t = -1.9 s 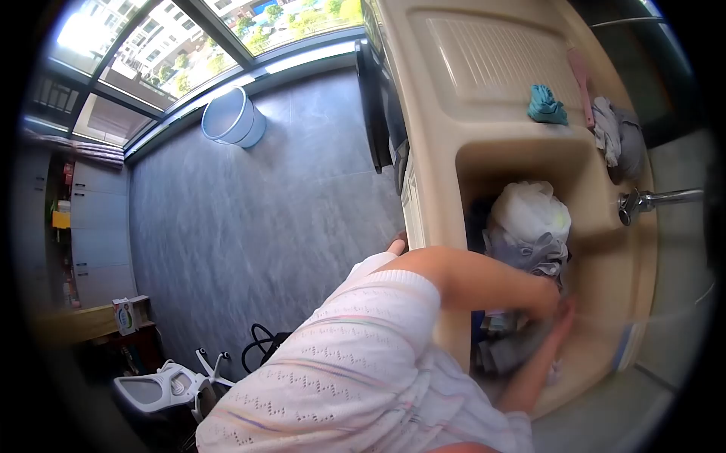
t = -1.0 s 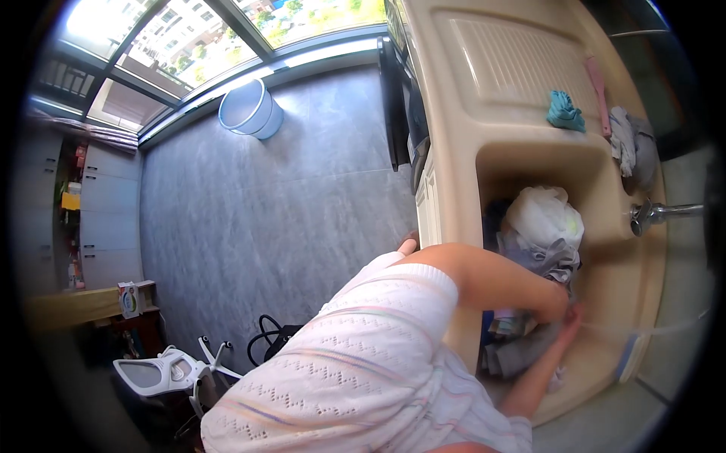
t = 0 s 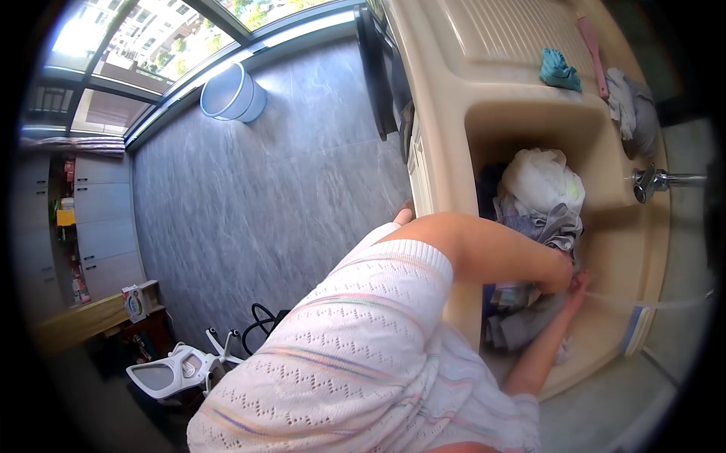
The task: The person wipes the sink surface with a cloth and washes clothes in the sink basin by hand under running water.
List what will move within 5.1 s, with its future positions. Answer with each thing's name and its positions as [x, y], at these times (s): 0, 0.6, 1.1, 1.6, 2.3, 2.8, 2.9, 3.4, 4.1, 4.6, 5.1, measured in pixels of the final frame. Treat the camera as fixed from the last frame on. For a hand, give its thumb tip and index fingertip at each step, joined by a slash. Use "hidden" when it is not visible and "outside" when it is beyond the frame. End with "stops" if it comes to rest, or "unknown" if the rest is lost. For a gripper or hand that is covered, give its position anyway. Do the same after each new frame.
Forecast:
left hand: [542, 281]/[543, 281] [539, 281]/[542, 282] [544, 284]/[546, 280] [557, 293]/[558, 290] [556, 294]/[558, 294] [551, 293]/[554, 295] [547, 294]/[550, 296] [542, 287]/[544, 285] stops

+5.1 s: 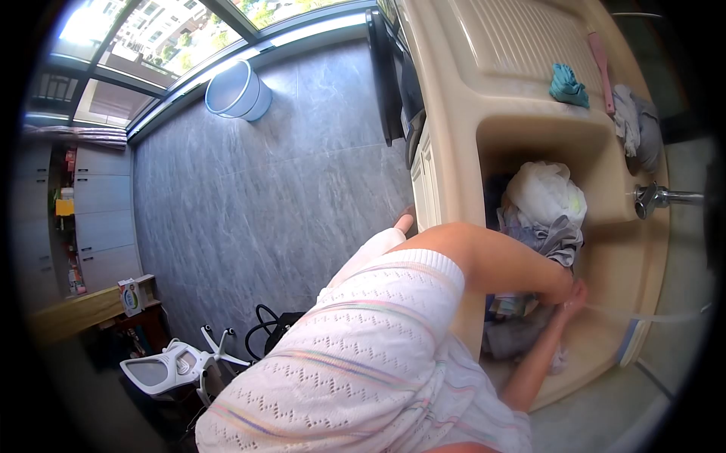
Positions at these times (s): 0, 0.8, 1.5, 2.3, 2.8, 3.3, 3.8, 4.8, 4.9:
left hand: [541, 298]/[545, 292] [557, 303]/[558, 299] [534, 296]/[540, 291] [532, 295]/[539, 289] [534, 293]/[539, 288] stops

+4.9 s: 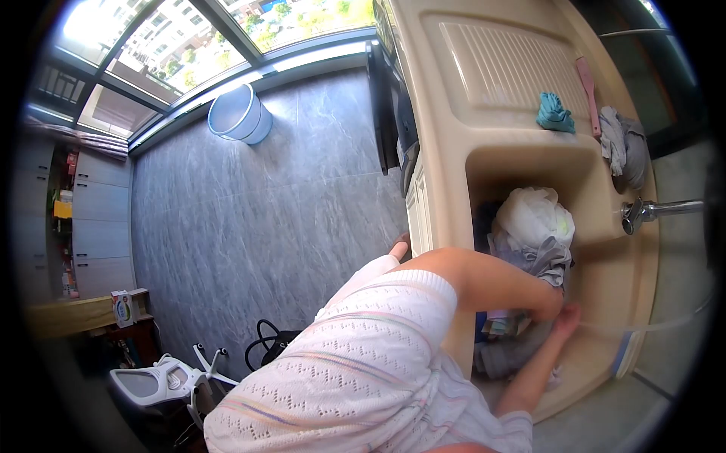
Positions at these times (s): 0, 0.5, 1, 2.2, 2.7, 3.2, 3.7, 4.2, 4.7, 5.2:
teal cleaning cloth: [554, 114] [554, 114] [554, 114] [463, 57] outside outside outside outside [453, 59] [464, 74]
bunch of mostly grey clothes: [533, 310] [536, 311] [536, 300] [523, 298] [520, 313] [525, 311] [529, 310] [534, 309] [537, 283] [533, 285]
left hand: [529, 316]/[535, 311] [533, 312]/[538, 306] [562, 323]/[564, 318] [466, 62]/[470, 41] outside unknown
right hand: [577, 305]/[574, 304] [566, 293]/[564, 287] [542, 305]/[559, 297] [551, 307]/[564, 299] [548, 311]/[560, 305] unknown

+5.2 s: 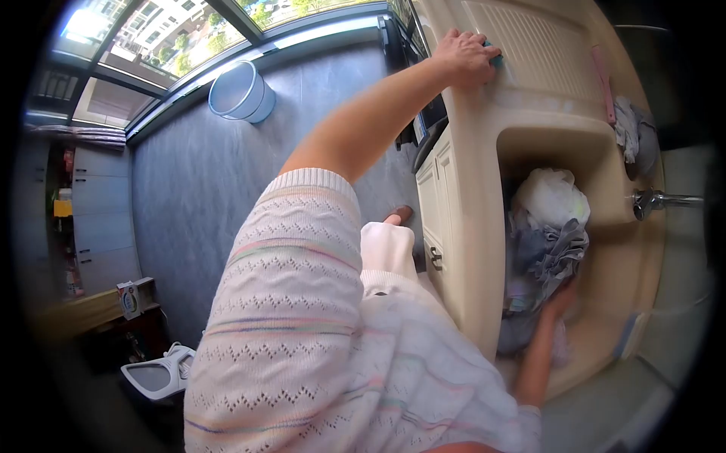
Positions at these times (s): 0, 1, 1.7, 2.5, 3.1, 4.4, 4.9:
teal cleaning cloth: [490, 54] [495, 61] [508, 46] [551, 71] [544, 27] [585, 71] [578, 63]
bunch of mostly grey clothes: [548, 264] [551, 264] [551, 270] [539, 278] [536, 276] [548, 268] [555, 297]
left hand: [489, 67]/[496, 52] [490, 68]/[495, 51] [507, 61]/[519, 53] [548, 85]/[561, 78] [547, 30]/[547, 13] [586, 83]/[602, 80] [562, 273]/[584, 275]
right hand: [568, 277]/[575, 272] [566, 277]/[572, 271] [571, 282]/[572, 276] [566, 286]/[573, 281] [561, 287]/[575, 280] [566, 280]/[577, 276] [554, 300]/[568, 302]

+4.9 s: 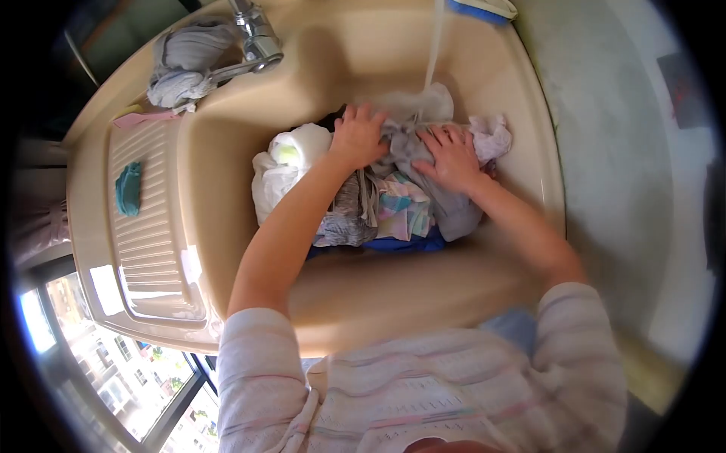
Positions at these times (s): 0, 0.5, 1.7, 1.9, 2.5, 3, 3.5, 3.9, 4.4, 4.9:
bunch of mostly grey clothes: [414, 159] [420, 129] [410, 124] [408, 118] [418, 158] [427, 197] [412, 130] [407, 185] [397, 146] [406, 134]
left hand: [382, 151]/[385, 109] [376, 103]/[362, 77] [389, 120]/[387, 103] [385, 116]/[381, 99] unknown
right hand: [418, 159]/[424, 130] [419, 107]/[421, 105] [409, 105]/[418, 101] [404, 95]/[411, 91] unknown

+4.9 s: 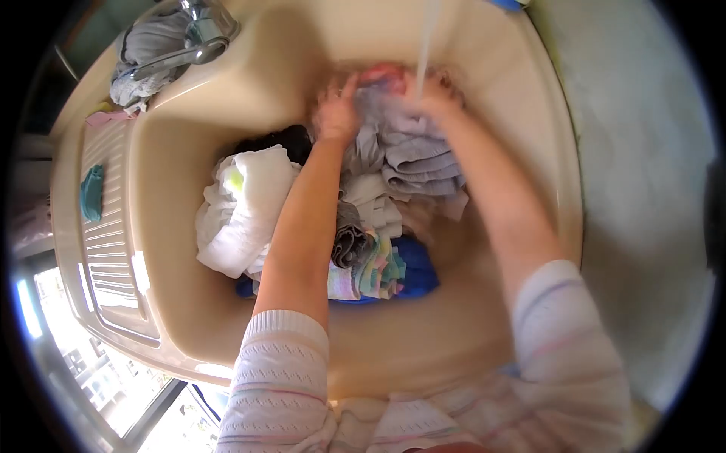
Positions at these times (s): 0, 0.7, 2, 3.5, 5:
bunch of mostly grey clothes: [397, 136] [395, 199] [400, 174] [401, 163] [403, 157]
white garment with lime patch: [243, 208] [243, 208] [266, 180] [290, 159] [274, 171]
left hand: [348, 108]/[348, 78] [380, 199]/[396, 164] [376, 162]/[365, 117] [377, 121]/[359, 104] [377, 128]/[366, 103]
right hand: [394, 97]/[404, 84] [404, 198]/[409, 195] [394, 175]/[407, 134] [394, 121]/[408, 105] [402, 112]/[405, 109]

